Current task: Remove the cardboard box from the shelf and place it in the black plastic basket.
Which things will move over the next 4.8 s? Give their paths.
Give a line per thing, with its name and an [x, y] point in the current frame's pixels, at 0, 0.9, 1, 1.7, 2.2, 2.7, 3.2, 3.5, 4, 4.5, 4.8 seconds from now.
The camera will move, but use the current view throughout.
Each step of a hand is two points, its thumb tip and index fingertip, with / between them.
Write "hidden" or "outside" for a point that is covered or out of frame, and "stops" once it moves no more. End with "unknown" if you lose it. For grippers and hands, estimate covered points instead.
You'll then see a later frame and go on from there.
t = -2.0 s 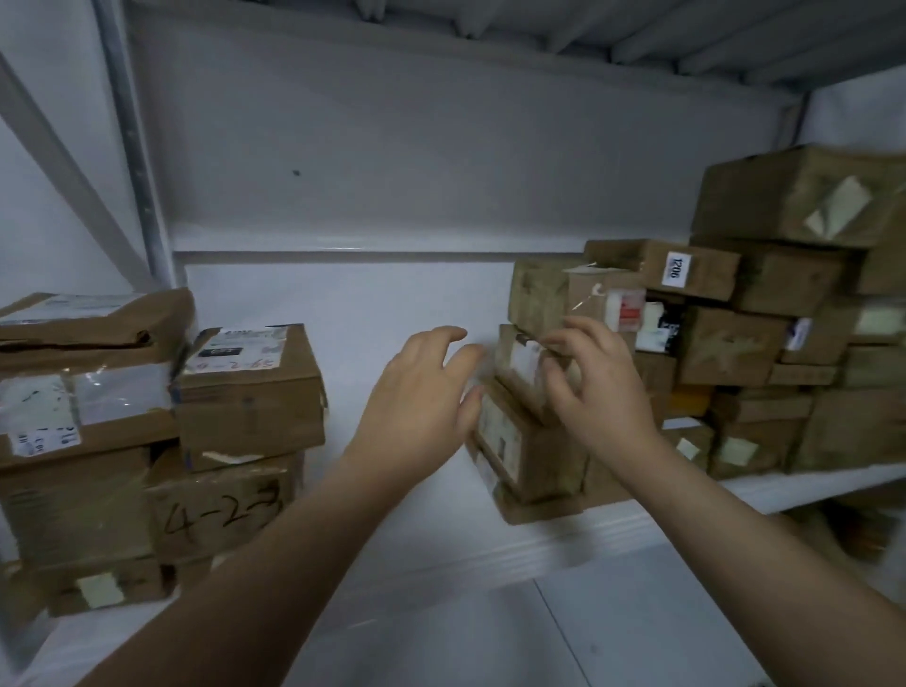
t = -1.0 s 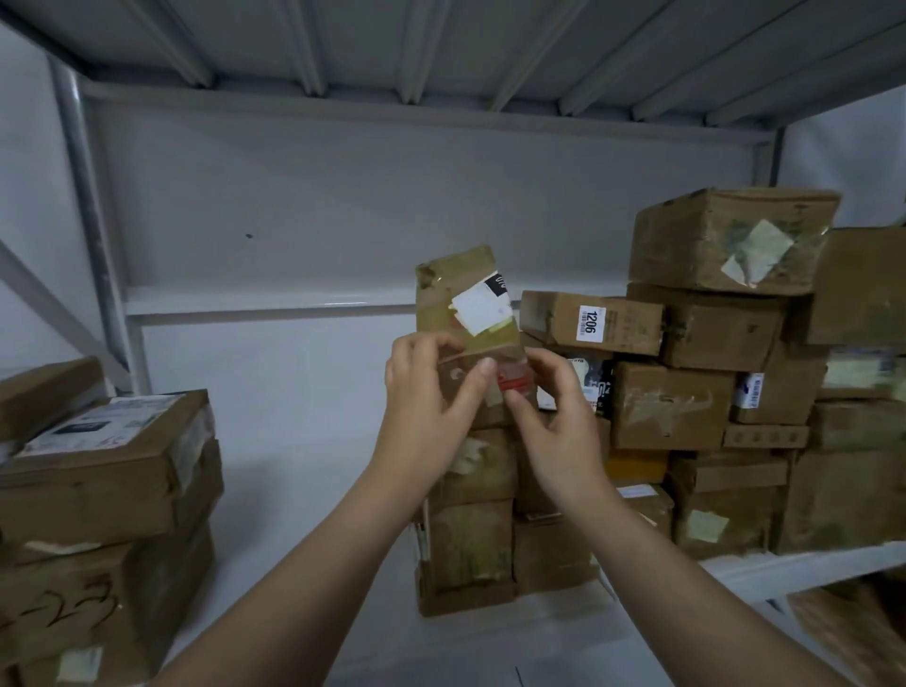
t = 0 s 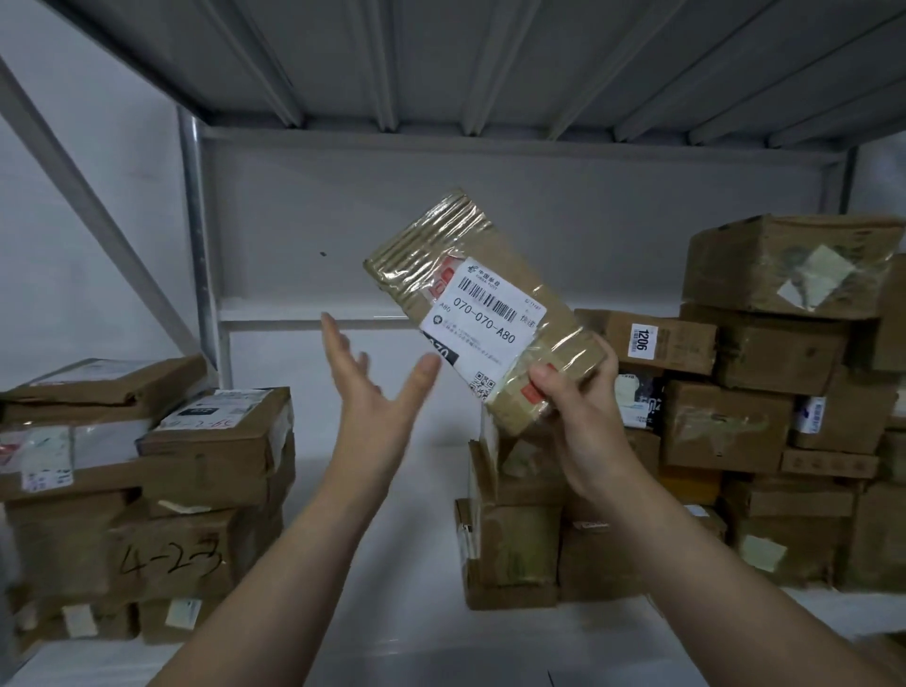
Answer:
taped cardboard box with red stickers: [484, 312] [355, 387] [344, 417] [315, 559] [286, 550] [289, 570] stops
small cardboard box labelled 15H: [521, 460] [521, 460] [521, 460] [521, 460] [521, 460] [521, 460] [521, 460] [528, 438] [487, 444] [459, 453] [445, 474]
left hand: [442, 356]/[335, 302] [275, 405]/[243, 365] [268, 418]/[239, 376] [336, 609]/[361, 545] [272, 645]/[297, 583] [328, 621]/[347, 554] [524, 478]/[508, 411] [501, 484]/[514, 436] [444, 486]/[418, 408] [392, 488]/[364, 435] [371, 475]/[342, 441]
right hand: [525, 372]/[569, 324] [391, 460]/[447, 351] [384, 531]/[434, 395] [374, 558]/[379, 569] [315, 590]/[330, 539] [398, 567]/[386, 520] [567, 487]/[569, 436] [525, 496]/[540, 430] [511, 514]/[548, 430] [514, 518]/[544, 404] [514, 470]/[526, 408]

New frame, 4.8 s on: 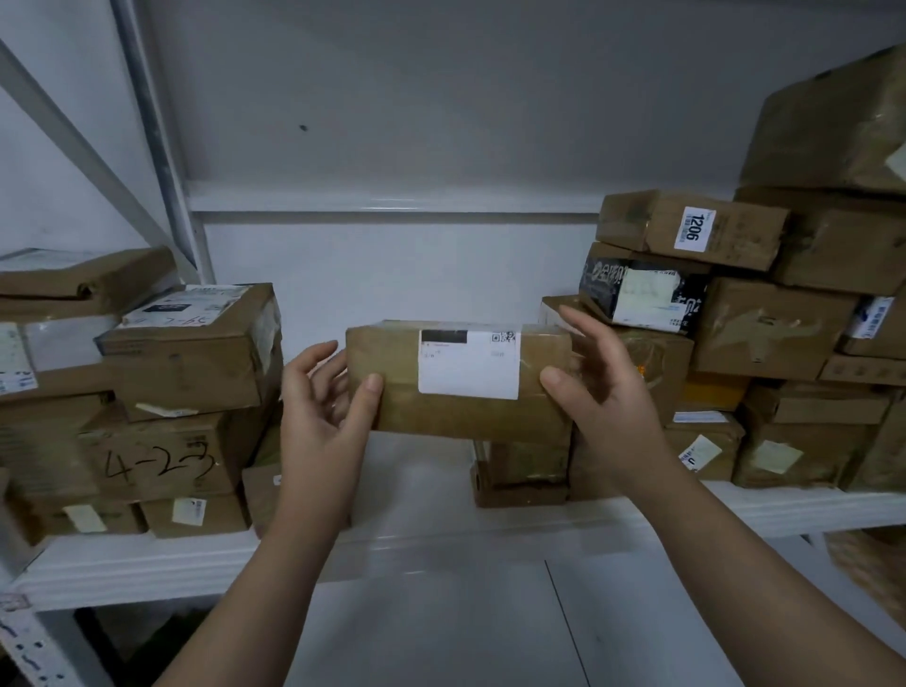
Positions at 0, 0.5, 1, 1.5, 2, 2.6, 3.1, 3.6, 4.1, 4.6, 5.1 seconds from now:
small cardboard box labelled 15H: [460, 380] [428, 401] [326, 379] [295, 395] [312, 400] stops
cardboard box marked 4-3-41 in red: [524, 462] [524, 462] [524, 462] [524, 462] [524, 462] [522, 411] [521, 394] [502, 394] [489, 399] [479, 352] [286, 245]
left hand: [375, 380]/[339, 342] [371, 419]/[358, 369] [224, 409]/[226, 329] [204, 359]/[221, 323] [311, 390]/[311, 351] [516, 409]/[510, 390] [472, 427]/[487, 425] [490, 475]/[461, 426] [464, 487]/[441, 432] [431, 453]/[411, 389] [200, 288]/[162, 211]
right hand: [541, 375]/[556, 306] [466, 429]/[508, 363] [291, 432]/[369, 376] [289, 411]/[312, 373] [367, 420]/[387, 375] [545, 435]/[565, 380] [501, 450]/[565, 416] [544, 467]/[554, 411] [533, 472]/[538, 422] [486, 443]/[537, 379] [257, 288]/[333, 206]

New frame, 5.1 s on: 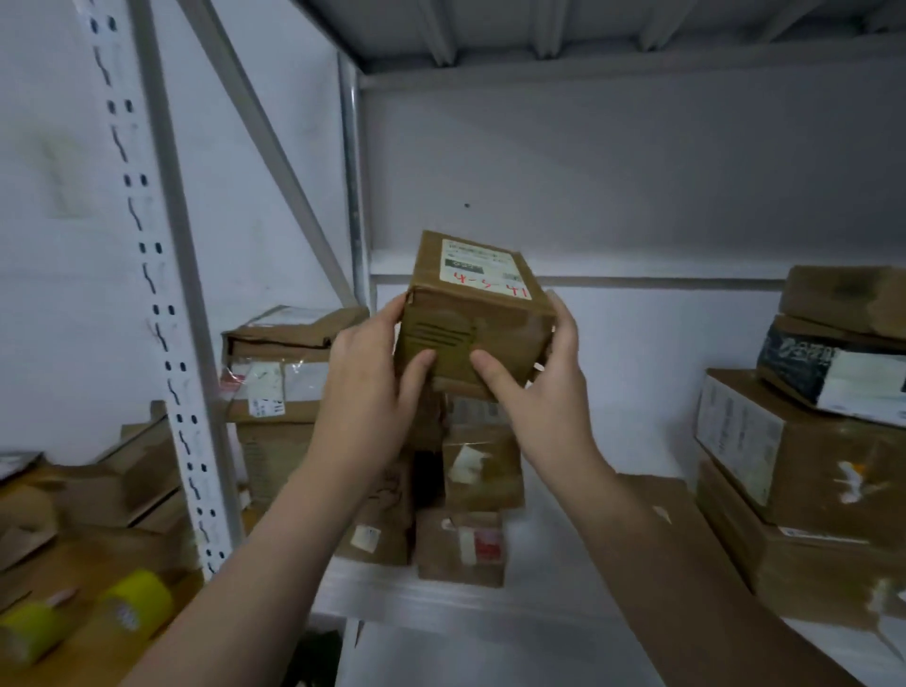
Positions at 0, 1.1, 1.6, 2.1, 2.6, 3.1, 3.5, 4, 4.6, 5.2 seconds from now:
cardboard box marked 4-3-41 in red: [474, 312] [394, 320] stops
flat cardboard box with small white label: [672, 517] [672, 517] [667, 534] [688, 601] [763, 659] [763, 629] [733, 622] [587, 556] [551, 531] [555, 530]
left hand: [432, 351]/[414, 290] [428, 459]/[427, 413] [660, 558]/[669, 530] outside/[693, 632] [626, 622]/[649, 578] [659, 578]/[618, 516] [627, 570]/[600, 524] [545, 628]/[545, 594] [542, 604]/[551, 574] [700, 524]/[698, 497]
right hand: [475, 353]/[538, 285] [495, 425]/[516, 371] [719, 597]/[717, 557] outside/[711, 622] outside [899, 672]/[893, 642] [863, 670]/[886, 645] [597, 616]/[587, 594] [565, 590]/[557, 555] [849, 506]/[846, 475]

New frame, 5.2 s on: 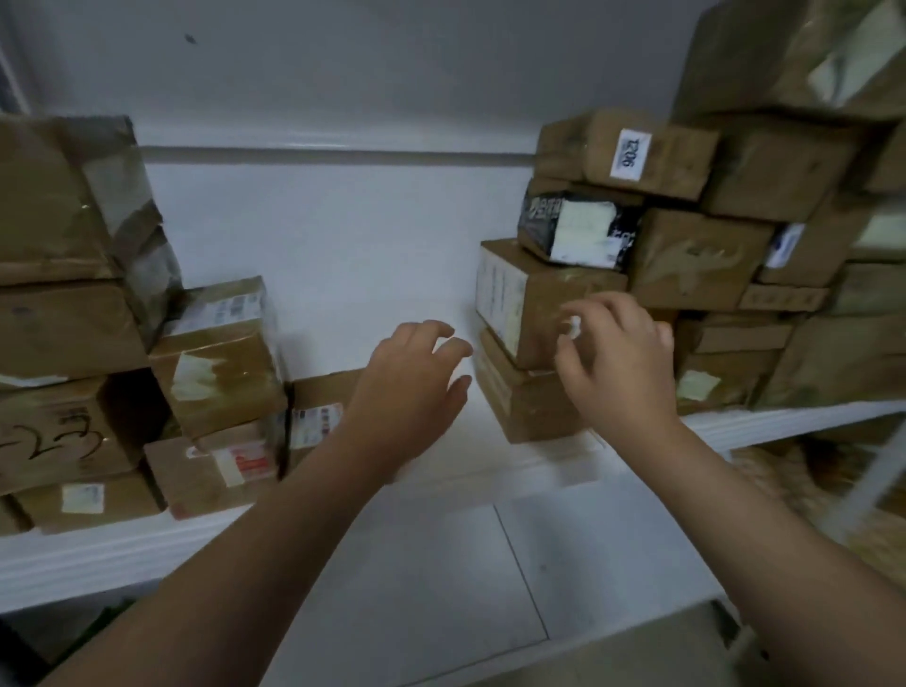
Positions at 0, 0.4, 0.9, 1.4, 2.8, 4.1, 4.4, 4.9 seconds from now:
cardboard box with red print and 1206 sticker: [624, 153] [631, 160] [603, 116] [565, 91] [421, 316] [341, 381] stops
left hand: [459, 381]/[458, 357] [617, 205]/[637, 71] [588, 181]/[603, 117] [529, 154]/[551, 77] [288, 298]/[290, 272] [424, 332]/[408, 296] [565, 270]/[548, 205] [570, 219]/[558, 185]
right hand: [566, 337]/[565, 311] [684, 208]/[707, 128] [663, 213]/[689, 126] [586, 192]/[622, 90] [470, 320]/[498, 304] [516, 327]/[515, 313] [610, 279]/[612, 236] [638, 262]/[638, 201]

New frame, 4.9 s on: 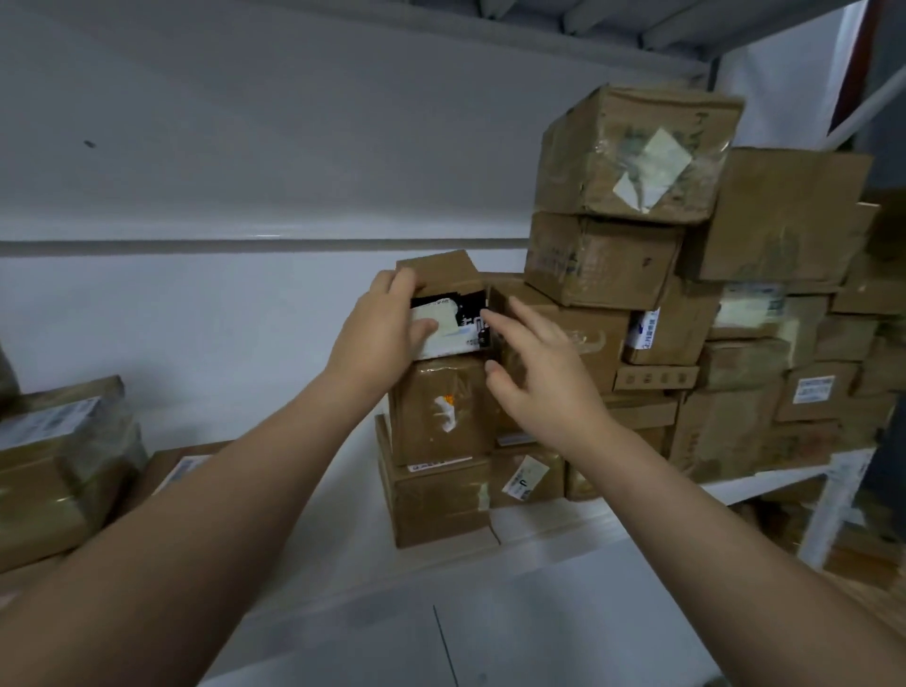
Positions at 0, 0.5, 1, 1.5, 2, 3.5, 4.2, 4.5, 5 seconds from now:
small cardboard box with black printed sides: [444, 306] [408, 281] [407, 265] [392, 284] [267, 395] [9, 389] stops
cardboard box with large 502-602 label: [442, 411] [442, 411] [442, 411] [442, 411] [442, 411] [442, 411] [431, 388] [419, 384] [356, 356]
left hand: [430, 313]/[417, 281] [410, 301]/[353, 284] [326, 301]/[350, 301] [323, 303]/[349, 306] [162, 400]/[209, 406] [127, 482]/[152, 435] [432, 409]/[413, 341] [387, 401]/[380, 359] [338, 376]/[296, 357]
right hand: [486, 357]/[482, 298] [440, 373]/[408, 315] [404, 341]/[463, 244] [406, 348]/[450, 259] [251, 477]/[289, 345] [233, 435]/[232, 407] [461, 401]/[472, 354] [428, 393]/[455, 345] [377, 404]/[418, 370]

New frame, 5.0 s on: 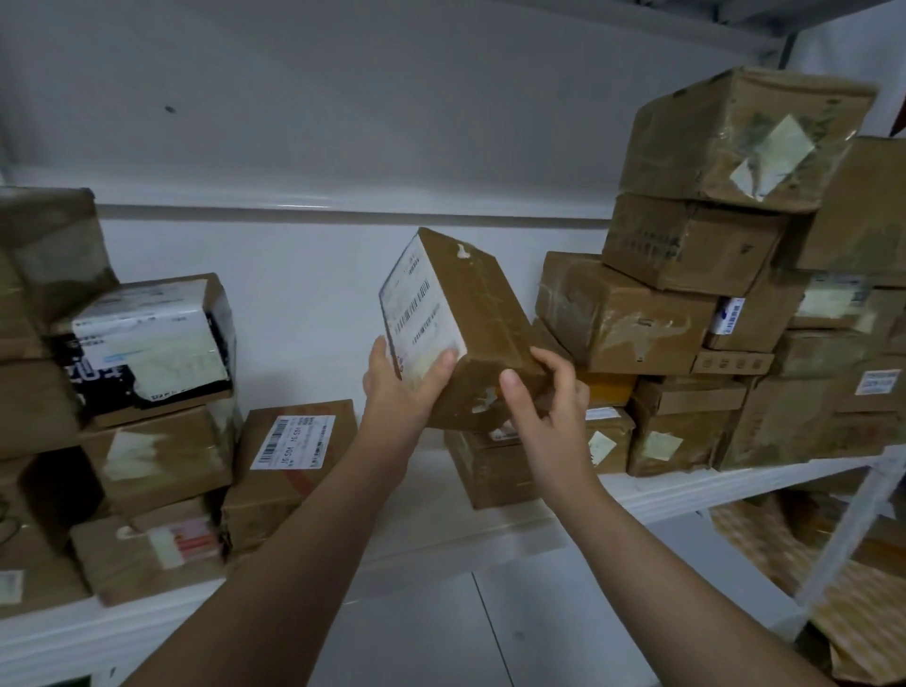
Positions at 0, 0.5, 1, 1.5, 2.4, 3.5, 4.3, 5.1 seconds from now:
cardboard box with large 502-602 label: [460, 329] [434, 293] [436, 305] [515, 419] outside outside outside outside
left hand: [454, 347]/[397, 327] [385, 371]/[373, 321] [373, 386]/[364, 334] [424, 515]/[429, 451] outside outside outside outside
right hand: [499, 375]/[524, 344] [487, 361]/[501, 316] [477, 377]/[487, 348] [546, 516]/[579, 470] outside outside outside outside

